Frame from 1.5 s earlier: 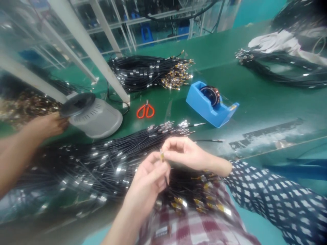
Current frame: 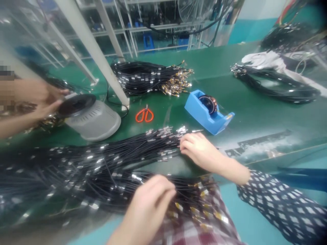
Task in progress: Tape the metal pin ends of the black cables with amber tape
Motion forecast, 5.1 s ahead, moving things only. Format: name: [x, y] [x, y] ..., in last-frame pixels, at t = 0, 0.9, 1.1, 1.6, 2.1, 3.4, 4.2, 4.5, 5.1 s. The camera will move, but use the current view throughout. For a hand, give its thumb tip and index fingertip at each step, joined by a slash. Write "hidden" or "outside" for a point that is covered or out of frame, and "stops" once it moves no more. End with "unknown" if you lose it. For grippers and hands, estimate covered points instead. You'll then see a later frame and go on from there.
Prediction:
black cable with metal ends: [169, 152] [156, 169] [149, 171] [95, 164] [81, 173] [151, 166] [162, 181] [163, 180] [161, 178]
left hand: [170, 188]/[177, 191] [167, 173]/[166, 178] [158, 175]/[160, 178] outside/[22, 67] outside/[8, 59] [165, 158]/[162, 164] [166, 164]/[163, 153] [166, 166]/[163, 154] [165, 161]/[164, 158]
right hand: [182, 150]/[183, 152] [154, 169]/[160, 171] [144, 171]/[155, 177] [67, 130]/[66, 134] [36, 145]/[41, 149] [165, 160]/[165, 162] [162, 160]/[168, 160] [162, 158]/[168, 160] [164, 161]/[168, 164]

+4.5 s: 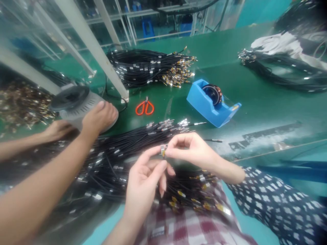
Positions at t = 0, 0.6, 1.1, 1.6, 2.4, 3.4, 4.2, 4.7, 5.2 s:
orange-handled scissors: [145, 107] [145, 107] [145, 107] [145, 107] [145, 107] [172, 142] [165, 164] stops
black cable with metal ends: [163, 174] [161, 172] [162, 166] [165, 175] [145, 171] [139, 171] [142, 170] stops
piece of amber tape: [163, 153] [164, 154] [162, 156] [164, 157] [149, 154] [136, 151] [141, 152] stops
left hand: [166, 160]/[163, 148] [165, 155]/[164, 152] [170, 160]/[163, 166] [168, 159]/[168, 166] [149, 156]/[144, 158] [138, 153]/[138, 156] [143, 154]/[142, 158] stops
right hand: [162, 152]/[168, 154] [164, 155]/[169, 159] [165, 155]/[167, 157] [161, 155]/[165, 159] [154, 150]/[150, 142] [163, 151]/[168, 151] [158, 177]/[171, 169] [158, 175]/[170, 170] [158, 173]/[165, 169]

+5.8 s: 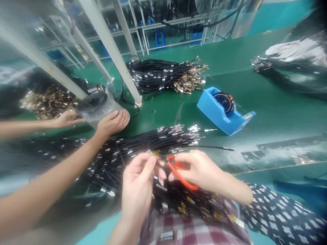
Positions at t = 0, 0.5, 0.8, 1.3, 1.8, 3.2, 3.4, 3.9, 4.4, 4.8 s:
orange-handled scissors: [175, 167] [171, 122] [164, 116] [167, 115] stops
black cable with metal ends: [156, 172] [157, 172] [159, 174] [172, 166] [180, 169] [177, 174] [178, 175] [189, 181] [192, 181] [199, 189]
piece of amber tape: [154, 155] [155, 154] [157, 159] [167, 151] [178, 154] hidden hidden hidden [189, 172] hidden
left hand: [158, 157]/[157, 160] [160, 155]/[158, 161] [163, 157]/[159, 166] [176, 159]/[174, 159] [176, 156]/[180, 160] [174, 158]/[176, 167] [176, 161]/[176, 173] [192, 171]/[192, 183] [193, 173]/[192, 178] [203, 189]/[198, 196]
right hand: [169, 173]/[174, 175] [165, 128]/[176, 130] [165, 117]/[168, 114] [176, 145]/[177, 149] [174, 150]/[180, 156] [173, 154]/[179, 159] [175, 157]/[182, 163] [186, 169]/[198, 174] [186, 163]/[195, 171] [186, 154]/[187, 156]

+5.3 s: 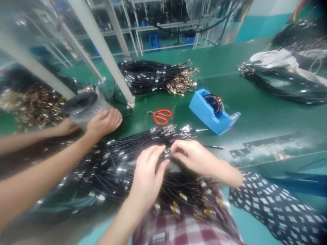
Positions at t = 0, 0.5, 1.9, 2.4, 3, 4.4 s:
black cable with metal ends: [168, 155] [153, 156] hidden hidden [144, 159] [143, 171]
piece of amber tape: hidden hidden [60, 105] [78, 115] [115, 135] [143, 157]
left hand: [168, 162]/[170, 153] [149, 166]/[153, 159] [117, 118]/[119, 119] [119, 121]/[120, 118] [137, 148]/[143, 150] [147, 161]/[143, 154]
right hand: [174, 153]/[172, 155] [158, 148]/[158, 146] [65, 96]/[56, 102] [51, 100]/[60, 106] [112, 133]/[117, 138] [141, 157]/[147, 160]

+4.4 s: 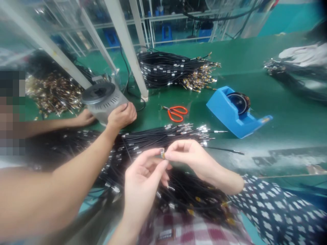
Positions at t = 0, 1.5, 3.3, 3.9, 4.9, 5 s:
black cable with metal ends: [163, 170] [160, 170] [159, 165] [164, 173] [173, 169] [174, 169]
piece of amber tape: [163, 155] [162, 152] [159, 152] [164, 160] [177, 164] [178, 166]
left hand: [168, 160]/[162, 151] [169, 159]/[163, 160] [164, 155]/[165, 161] [168, 160]/[167, 169] [179, 167]/[179, 164] [182, 168]/[183, 165]
right hand: [163, 156]/[168, 159] [165, 152]/[165, 153] [170, 145]/[168, 147] [165, 162]/[165, 159] [178, 159]/[179, 164] [178, 159]/[179, 164]

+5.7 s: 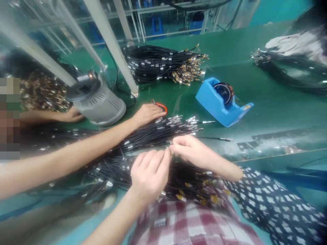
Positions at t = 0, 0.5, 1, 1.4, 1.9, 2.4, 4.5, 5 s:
black cable with metal ends: [168, 148] [176, 173] hidden hidden hidden hidden hidden hidden
black cable with metal ends: hidden hidden [168, 147] [165, 143] [163, 157] [159, 162] [141, 153] [147, 156]
piece of amber tape: hidden hidden hidden hidden hidden hidden [132, 131] [166, 152]
left hand: [166, 160]/[176, 155] [174, 174]/[179, 177] [161, 146]/[164, 149] [158, 147]/[160, 150] [163, 159]/[166, 161] [159, 166]/[162, 164] [146, 158]/[150, 155] [159, 149]/[159, 153]
right hand: [170, 149]/[180, 156] [174, 148]/[174, 150] [185, 145]/[186, 147] [183, 138]/[181, 138] [159, 148]/[173, 152] [154, 151]/[163, 156] [119, 110]/[140, 141] [142, 139]/[170, 160]

